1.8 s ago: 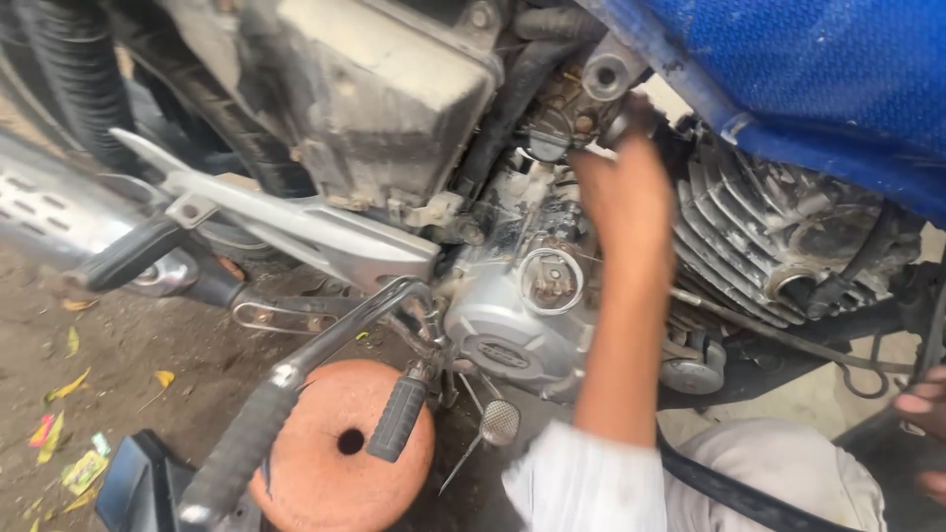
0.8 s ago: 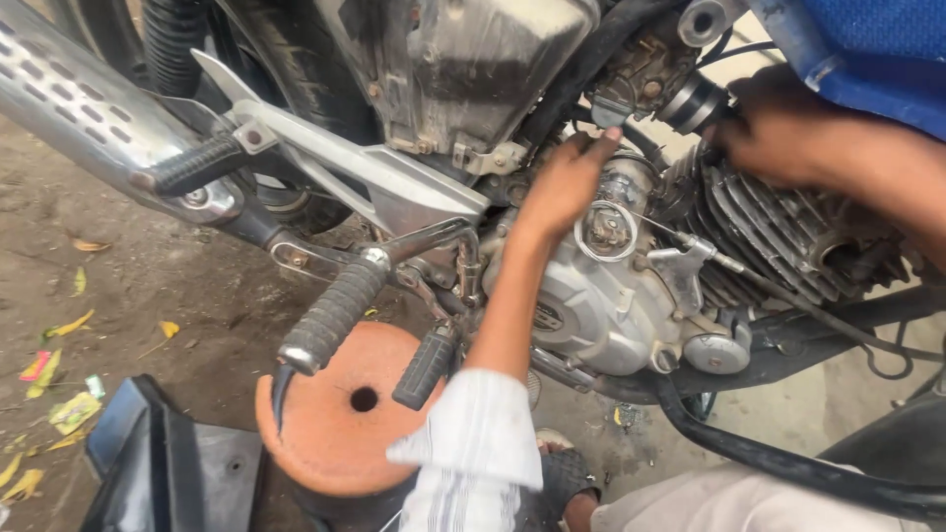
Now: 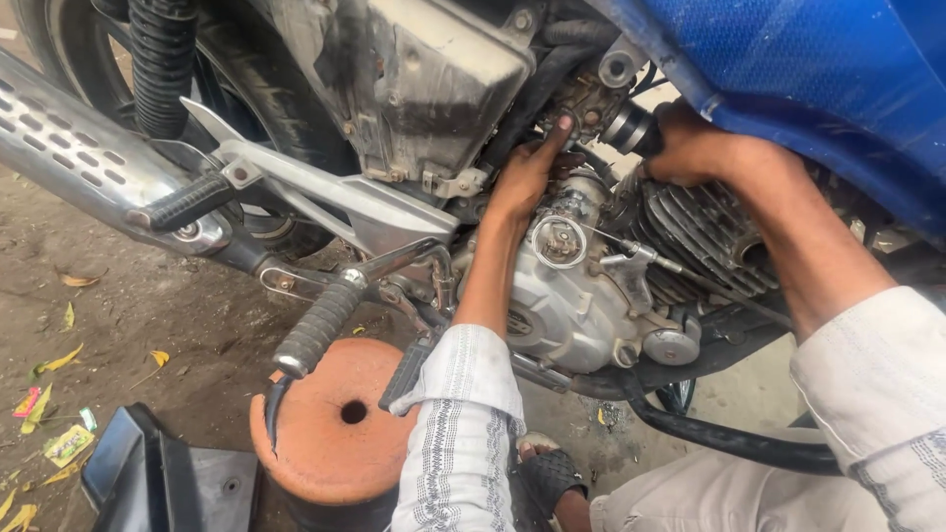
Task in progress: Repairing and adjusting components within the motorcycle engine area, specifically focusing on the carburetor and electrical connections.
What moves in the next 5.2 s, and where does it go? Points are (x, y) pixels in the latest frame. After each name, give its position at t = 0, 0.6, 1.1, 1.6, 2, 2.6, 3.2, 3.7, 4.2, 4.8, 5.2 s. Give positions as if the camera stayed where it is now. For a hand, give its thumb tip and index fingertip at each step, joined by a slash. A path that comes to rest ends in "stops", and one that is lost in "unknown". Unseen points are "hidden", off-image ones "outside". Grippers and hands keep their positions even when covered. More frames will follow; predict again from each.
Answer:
left hand: (567, 120)/(578, 150) (561, 110)/(543, 156) (569, 114)/(552, 151) (571, 112)/(550, 150) (546, 127)/(530, 181) (593, 157)/(583, 129) (583, 135)/(574, 114) (611, 130)/(628, 124) (632, 146)/(613, 162) (538, 106)/(562, 131) (507, 153)/(534, 123)
right hand: (662, 172)/(697, 172) (636, 176)/(657, 147) (622, 178)/(624, 111) (606, 165)/(623, 115) (738, 307)/(748, 230) (779, 393)/(784, 370) (639, 190)/(640, 160) (609, 105)/(622, 99) (582, 72)/(594, 54) (598, 115)/(614, 71) (615, 167)/(621, 114)

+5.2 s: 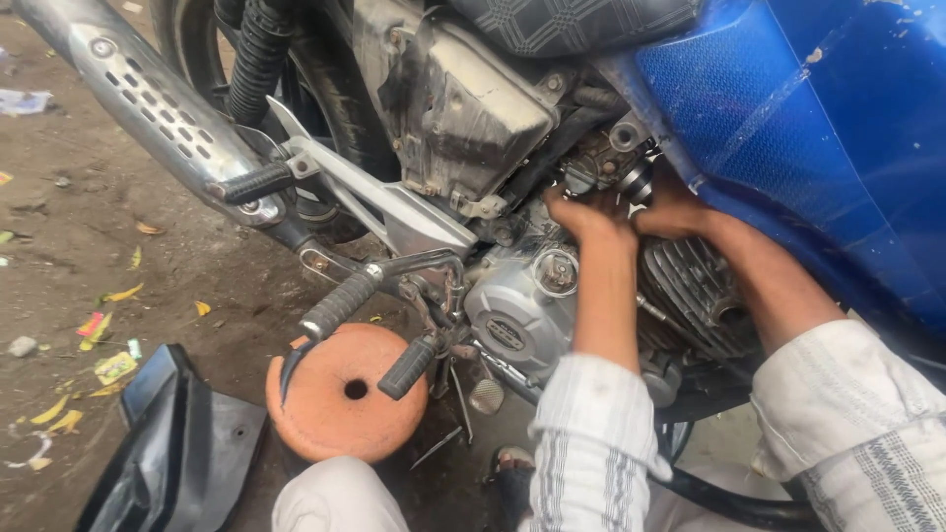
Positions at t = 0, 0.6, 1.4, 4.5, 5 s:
left hand: (550, 190)/(578, 167) (581, 145)/(597, 148) (572, 147)/(596, 147) (634, 195)/(623, 207) (636, 194)/(618, 200)
right hand: (643, 218)/(658, 172) (635, 218)/(648, 150) (657, 219)/(669, 214) unknown

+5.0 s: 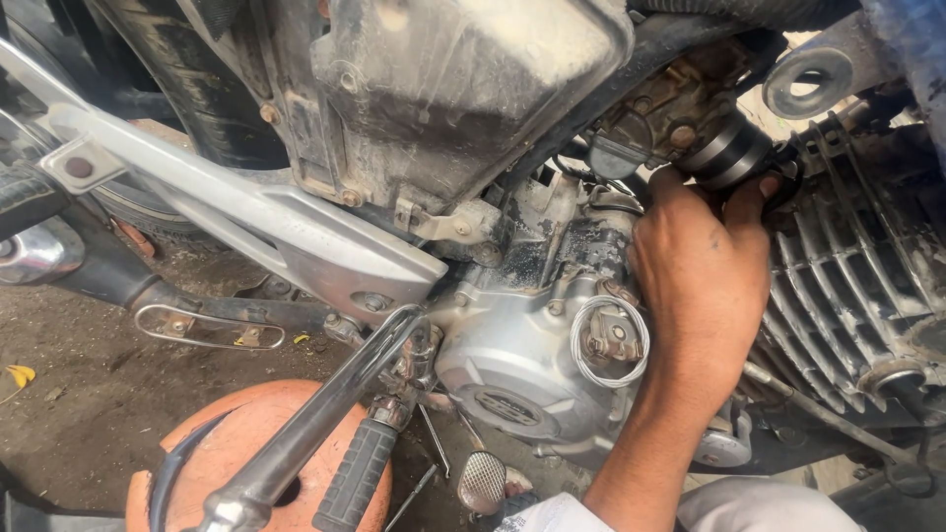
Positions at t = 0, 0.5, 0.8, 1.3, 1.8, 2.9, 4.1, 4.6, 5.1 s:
left hand: (767, 180)/(717, 187) (771, 165)/(711, 184) (775, 163)/(719, 189) (787, 157)/(718, 178) (805, 150)/(739, 165) (813, 170)/(770, 180) (844, 153)/(786, 164) outside/(820, 291) unknown

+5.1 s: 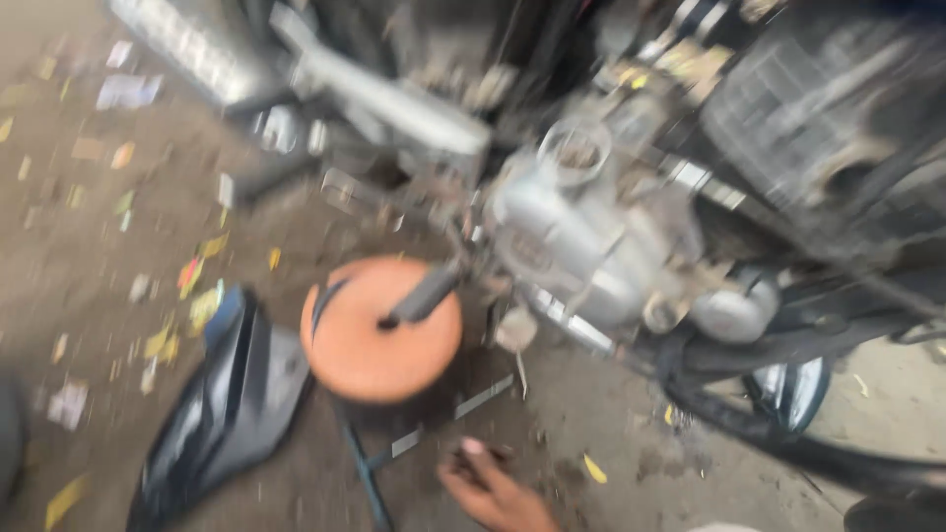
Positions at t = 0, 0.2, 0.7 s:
right hand: (490, 448)/(485, 449) outside (887, 389)/(843, 391)

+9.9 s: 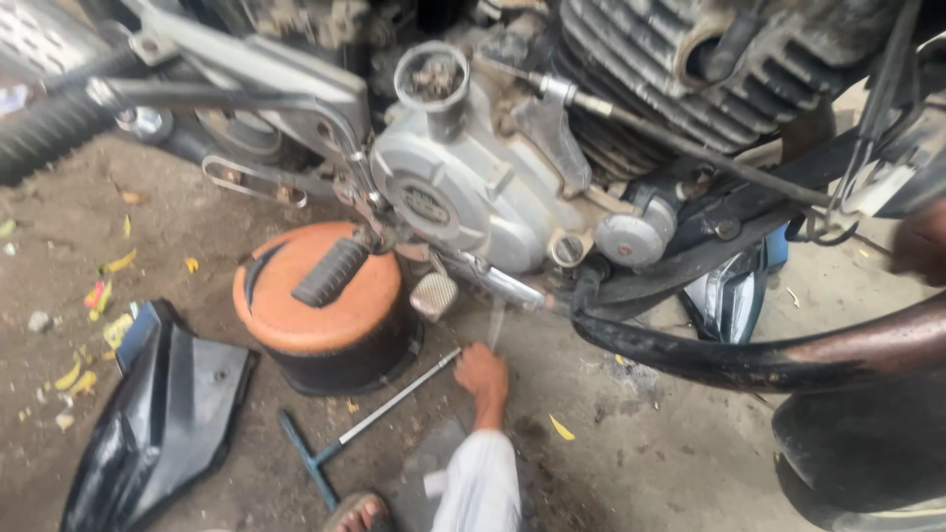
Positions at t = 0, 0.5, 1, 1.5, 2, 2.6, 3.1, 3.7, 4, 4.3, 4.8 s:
silver ring spanner: (495, 328) (457, 352) (542, 149) (557, 58) (523, 77) (499, 49) (554, 72) (560, 98) outside (541, 99) outside
left hand: (488, 350)/(479, 344) (456, 343)/(444, 331) outside/(539, 4) outside (595, 0)/outside outside/(598, 4) outside/(595, 1) outside/(606, 1) outside (592, 2)/outside outside

